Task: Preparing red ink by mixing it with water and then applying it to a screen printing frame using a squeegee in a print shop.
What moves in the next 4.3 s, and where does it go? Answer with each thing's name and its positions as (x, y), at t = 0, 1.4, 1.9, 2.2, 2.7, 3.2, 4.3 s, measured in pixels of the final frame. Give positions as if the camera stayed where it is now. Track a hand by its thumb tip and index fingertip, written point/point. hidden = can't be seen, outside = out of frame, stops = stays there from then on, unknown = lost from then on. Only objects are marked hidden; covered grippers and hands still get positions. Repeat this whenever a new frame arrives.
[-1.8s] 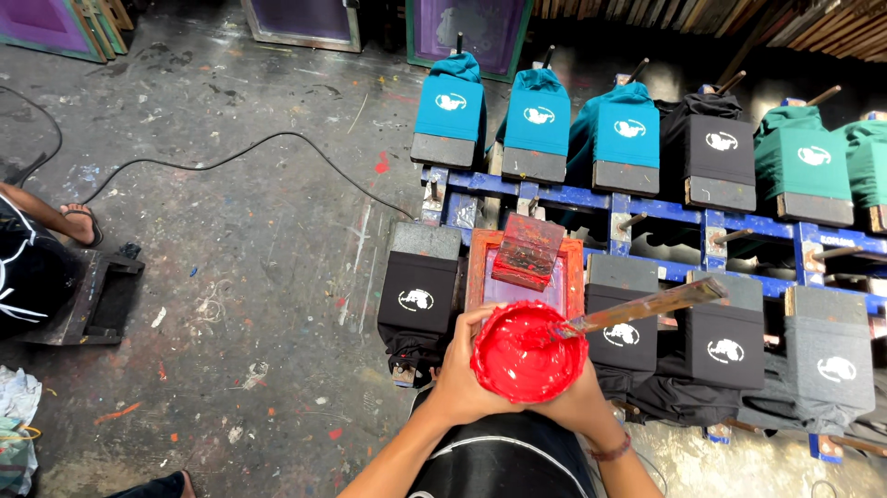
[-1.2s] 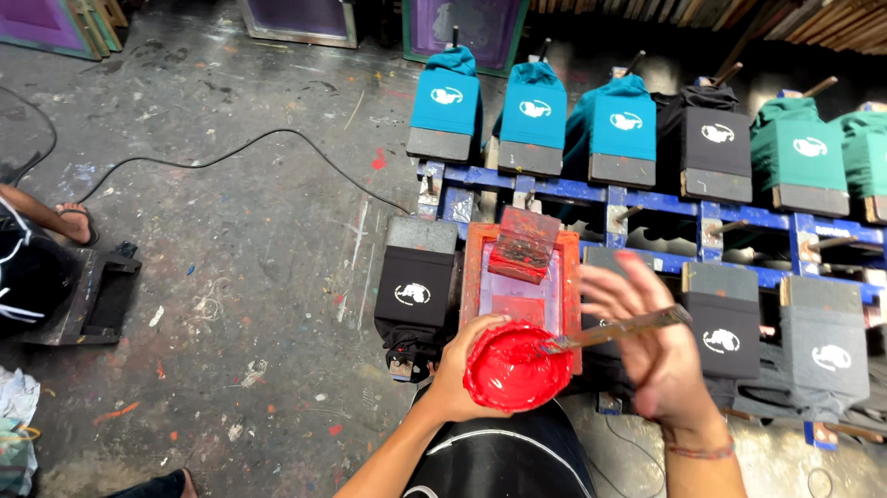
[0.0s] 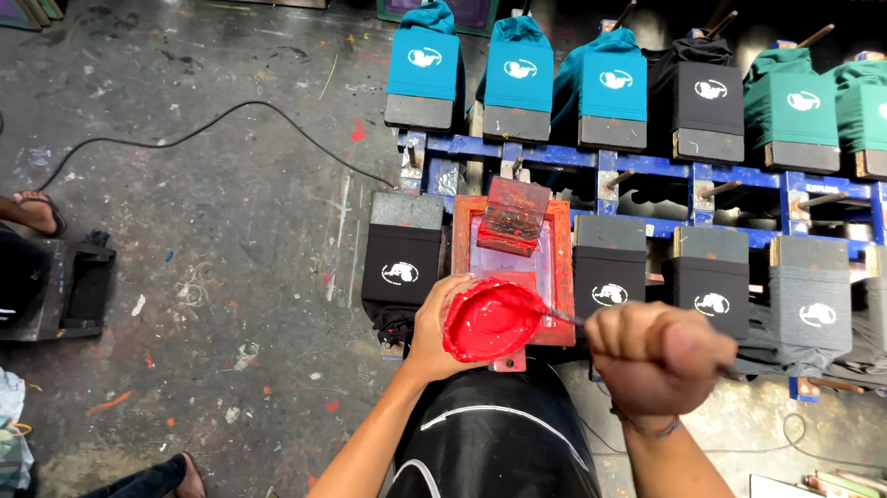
cup of red ink: (491, 321) (504, 323) (530, 323) (537, 320) (510, 316) (505, 315) (509, 309)
long flat stirring stick: (624, 335) (627, 361) (667, 333) (686, 335) (633, 329) (641, 332) (616, 329)
left hand: (501, 361)/(470, 281) (518, 368)/(487, 285) (543, 364)/(503, 284) (556, 353)/(508, 285) (529, 353)/(484, 281) (521, 355)/(483, 277) (521, 348)/(485, 273)
right hand: (672, 330)/(649, 364) (658, 358)/(661, 382) (711, 324)/(709, 352) (725, 315)/(726, 344) (666, 327)/(678, 347) (676, 320)/(682, 349) (651, 325)/(662, 349)

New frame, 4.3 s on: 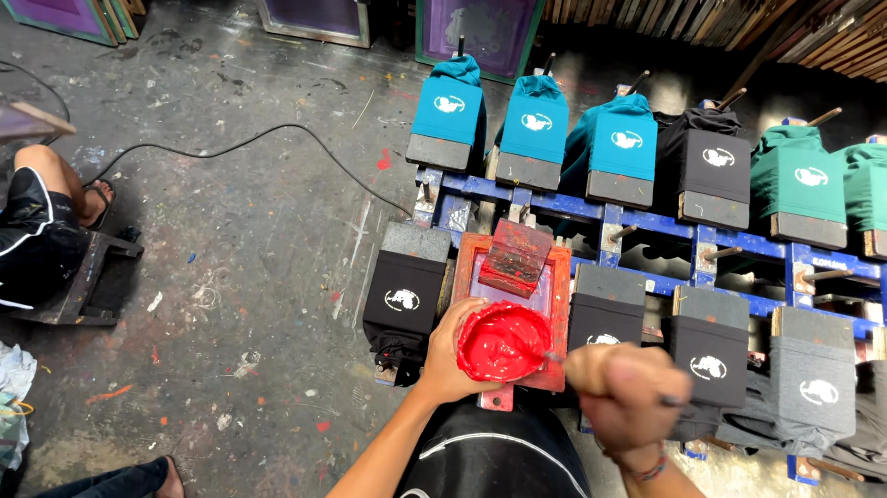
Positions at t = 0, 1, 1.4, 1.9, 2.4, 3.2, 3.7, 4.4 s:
long flat stirring stick: (596, 372) (593, 370) (606, 373) (608, 359) (629, 359) (593, 370) (631, 348) (604, 355)
right hand: (628, 371)/(640, 397) (639, 366)/(644, 394) (645, 359)/(652, 392) (645, 352)/(649, 385) (661, 343)/(661, 377) (629, 353)/(638, 387) (668, 344)/(667, 377) (645, 338)/(652, 368)

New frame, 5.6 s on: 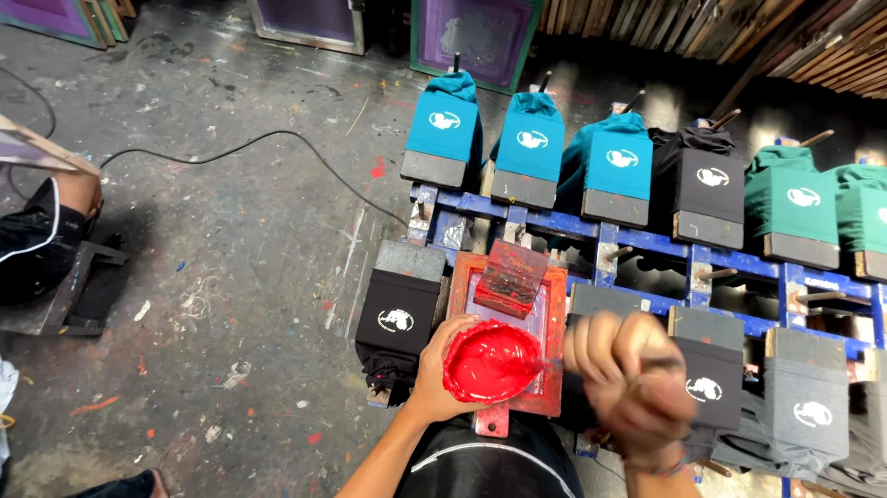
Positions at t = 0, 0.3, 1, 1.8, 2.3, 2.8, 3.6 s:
cup of red ink: (492, 362) (470, 353) (459, 348) (477, 333) (474, 311) (485, 302) (498, 307)
long flat stirring stick: (603, 364) (583, 314) (569, 305) (594, 315) (582, 312) (586, 318) (590, 333)
red-stained wooden squeegee: (510, 279) (510, 279) (529, 274) (631, 310) stops
left hand: (500, 399)/(472, 320) (484, 394)/(451, 316) (476, 382)/(441, 311) (480, 365)/(453, 294) (474, 337)/(457, 277) (462, 315)/(477, 264) (460, 303)/(498, 270)
right hand: (645, 364)/(632, 356) (569, 262)/(577, 246) (546, 274)/(567, 262) (689, 299)/(728, 276) (618, 340)/(593, 314) (630, 341)/(598, 325) (626, 356)/(602, 341)

